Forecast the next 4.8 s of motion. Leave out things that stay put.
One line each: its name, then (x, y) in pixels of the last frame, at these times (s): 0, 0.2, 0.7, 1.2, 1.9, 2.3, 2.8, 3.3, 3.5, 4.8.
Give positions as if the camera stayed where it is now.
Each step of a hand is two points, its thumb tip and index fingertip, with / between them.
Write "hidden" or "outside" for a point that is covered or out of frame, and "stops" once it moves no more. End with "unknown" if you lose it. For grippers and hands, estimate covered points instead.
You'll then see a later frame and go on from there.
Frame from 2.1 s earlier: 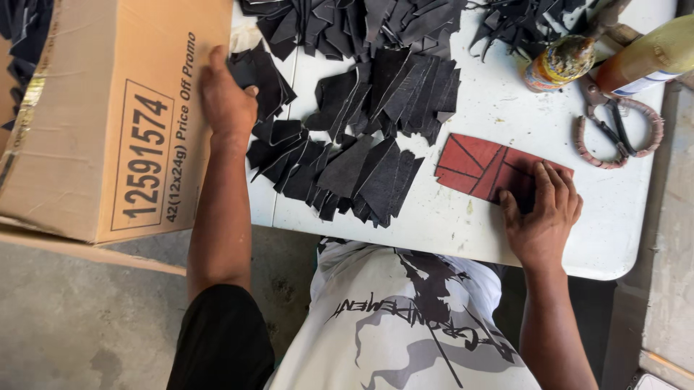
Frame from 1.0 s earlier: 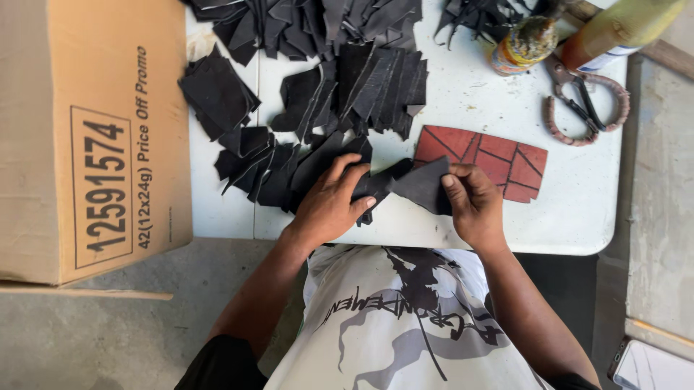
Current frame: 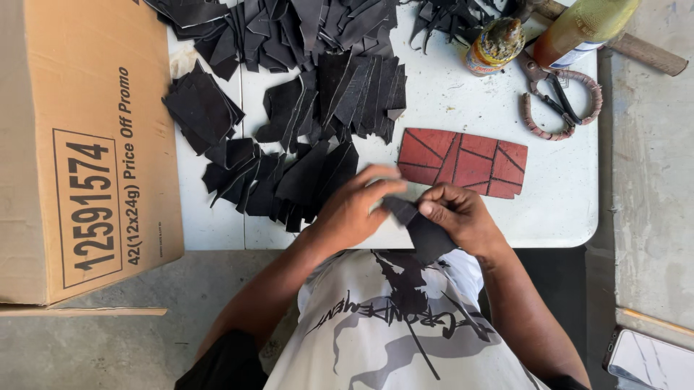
narrow tapered black leather piece: (399, 209) (406, 172) (442, 158) (450, 148) (458, 154) (457, 150) (456, 151) (456, 152) (455, 153) (445, 162)
wide triangular black leather piece: (432, 238) (473, 224) (529, 153) (518, 137) (507, 156) (486, 169) (481, 173) (476, 173) (471, 179) (471, 179)
left hand: (389, 209)/(402, 183) (398, 172)/(393, 152) (442, 145)/(442, 131) (443, 167)/(456, 112) (437, 191)/(456, 141) (437, 188)/(454, 137) (438, 189)/(453, 139) (438, 189)/(454, 138) (443, 179)/(453, 128) (428, 125)/(445, 114)
right hand: (426, 206)/(422, 200) (476, 211)/(468, 184) (538, 170)/(537, 172) (530, 182)/(563, 153) (529, 179)/(547, 157) (503, 200)/(519, 183) (502, 201)/(518, 187) (494, 202)/(512, 190) (492, 216)/(519, 182) (498, 224)/(526, 189)

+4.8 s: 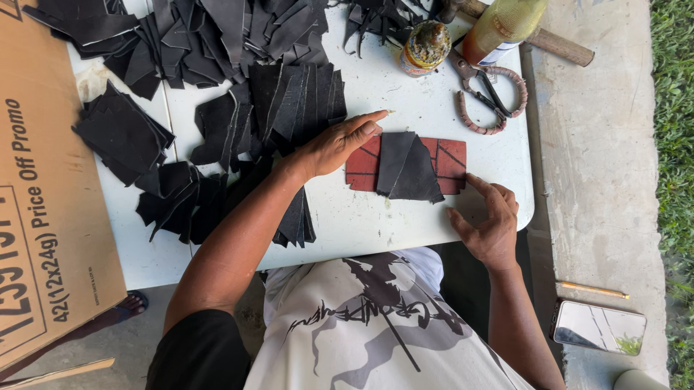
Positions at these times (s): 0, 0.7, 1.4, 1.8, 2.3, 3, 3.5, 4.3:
narrow tapered black leather piece: (393, 158) (393, 158) (404, 152) (408, 137) (415, 129) (411, 126) (410, 128) (416, 125)
wide triangular black leather piece: (418, 174) (418, 174) (425, 165) (428, 154) (433, 148) (436, 148) stops
left hand: (371, 126)/(386, 113) (383, 144)/(384, 119) (394, 169)/(397, 149) (399, 168)/(407, 156) (406, 162)/(409, 156) (403, 158)/(406, 151) (403, 164)/(405, 143) (405, 157)/(404, 137)
right hand: (448, 214)/(469, 178) (453, 214)/(474, 176) (429, 175)/(436, 155) (433, 175)/(429, 150) (428, 174)/(429, 147) (426, 179)/(426, 159) (421, 176)/(425, 153) (422, 172)/(426, 146)

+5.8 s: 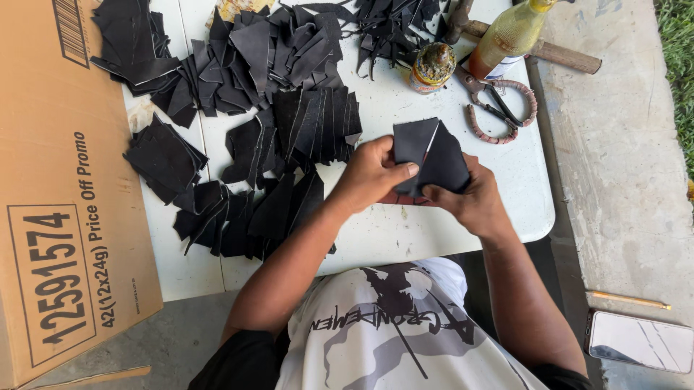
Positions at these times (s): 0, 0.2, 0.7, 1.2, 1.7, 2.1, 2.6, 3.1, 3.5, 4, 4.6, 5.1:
narrow tapered black leather piece: (412, 146) (405, 164) (414, 145) (411, 141) (401, 163) (413, 146) (415, 151) (399, 169) (400, 169) (402, 173) stops
wide triangular black leather piece: (445, 161) (444, 182) (448, 162) (441, 157) (448, 165) (443, 162) (440, 167) (427, 188) stops
left hand: (415, 169)/(416, 156) (419, 163)/(417, 154) (414, 175)/(422, 150) (410, 172)/(404, 144) (413, 167)/(414, 156) (416, 167)/(421, 141) (417, 170)/(416, 142) (414, 160)/(418, 148) (413, 156)/(417, 136) (416, 159)/(422, 138) (413, 149)/(419, 138) (412, 145)/(418, 135)
right hand: (429, 189)/(432, 166) (440, 180)/(442, 173) (436, 178)/(439, 159) (417, 180)/(427, 154) (436, 172)/(432, 161) (433, 173)/(428, 164) (424, 176)/(423, 169) (430, 173)/(433, 167) (430, 167)/(433, 168) (424, 171)/(427, 170) (431, 162)/(431, 158) (431, 154)/(430, 152)

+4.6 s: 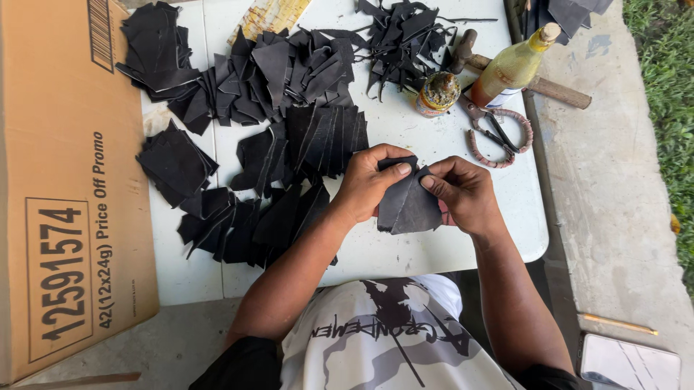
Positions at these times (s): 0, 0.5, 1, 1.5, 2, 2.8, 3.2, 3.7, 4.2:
narrow tapered black leather piece: (394, 193) (396, 191) (392, 192) (393, 193) (394, 199) (399, 192) (399, 204) (401, 167) (408, 151)
wide triangular black leather piece: (418, 207) (422, 205) (419, 205) (419, 205) (419, 210) (423, 206) (423, 212) (435, 186) (446, 169)
left hand: (410, 167)/(415, 158) (408, 163)/(414, 155) (409, 166)/(411, 158) (407, 168)/(409, 160) (411, 173)/(417, 163) (409, 184)/(412, 167) (415, 178)/(418, 171) (407, 175)/(409, 157) (420, 173)/(414, 173)
right hand: (425, 180)/(425, 176) (426, 172)/(425, 171) (425, 172)/(423, 171) (423, 174)/(422, 174) (425, 179)/(426, 179) (429, 187)/(428, 189) (429, 182)/(429, 180) (466, 185)/(452, 172) (427, 178)/(430, 175)

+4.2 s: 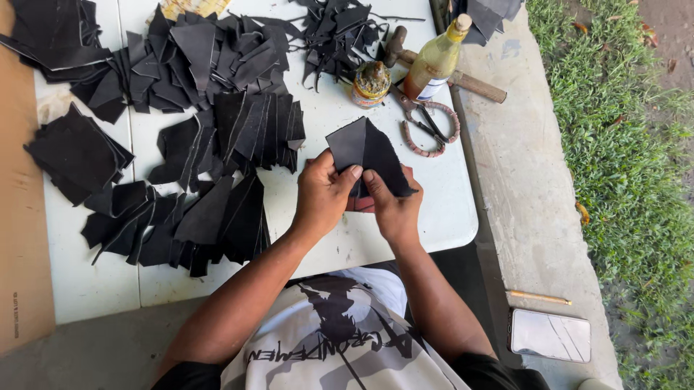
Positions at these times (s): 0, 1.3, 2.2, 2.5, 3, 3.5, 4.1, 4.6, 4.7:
narrow tapered black leather piece: (348, 146) (337, 148) (330, 172) (331, 173) (334, 170) (332, 171) (329, 171) (331, 168) (331, 165)
wide triangular black leather piece: (384, 163) (373, 161) (359, 177) (358, 178) (361, 173) (360, 177) (357, 177) (358, 174) (357, 170)
left hand: (360, 167)/(355, 168) (340, 178)/(345, 174) (331, 180)/(323, 191) (332, 182)/(323, 193) (332, 182)/(323, 192) (332, 180)/(321, 194) (325, 185)/(316, 196) (329, 182)/(320, 192) (331, 182)/(320, 188)
right hand: (367, 172)/(369, 170) (369, 191)/(378, 176) (348, 226)/(346, 200) (345, 224)/(345, 198) (345, 216)/(345, 188) (347, 227)/(345, 194) (337, 229)/(338, 194) (337, 223)/(340, 191) (334, 208)/(341, 176)

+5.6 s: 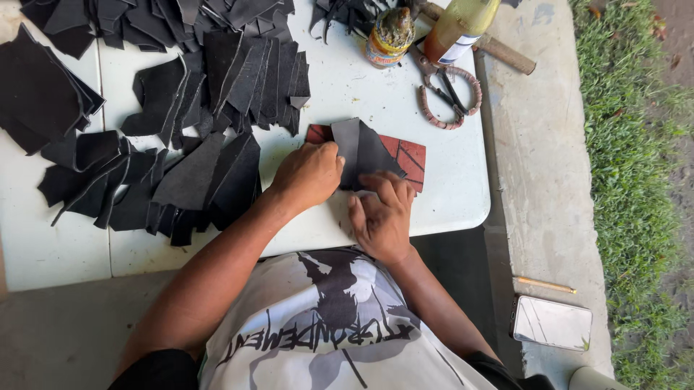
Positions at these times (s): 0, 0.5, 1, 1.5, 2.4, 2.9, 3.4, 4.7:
narrow tapered black leather piece: (347, 145) (90, 82) (33, 92) stops
wide triangular black leather piece: (375, 155) (148, 99) (84, 91) stops
pointed black leather piece with curved notch: hidden hidden hidden hidden (349, 114) (330, 142) (342, 153) (341, 155)
angular black leather piece: hidden hidden hidden hidden (386, 120) (471, 193) (388, 174) (366, 172)
left hand: (342, 158)/(331, 163) (97, 108)/(98, 128) (205, 162)/(195, 159) (243, 210)/(202, 133) (329, 196)/(320, 163) (324, 140)/(326, 135) (335, 148)/(331, 133) (315, 206)/(336, 143)
right hand: (351, 199)/(354, 191) (399, 192)/(406, 182) (303, 196)/(296, 186) (244, 160)/(228, 156) (386, 146)/(388, 139) (444, 184)/(448, 172) (398, 166)/(393, 128) (364, 206)/(377, 168)

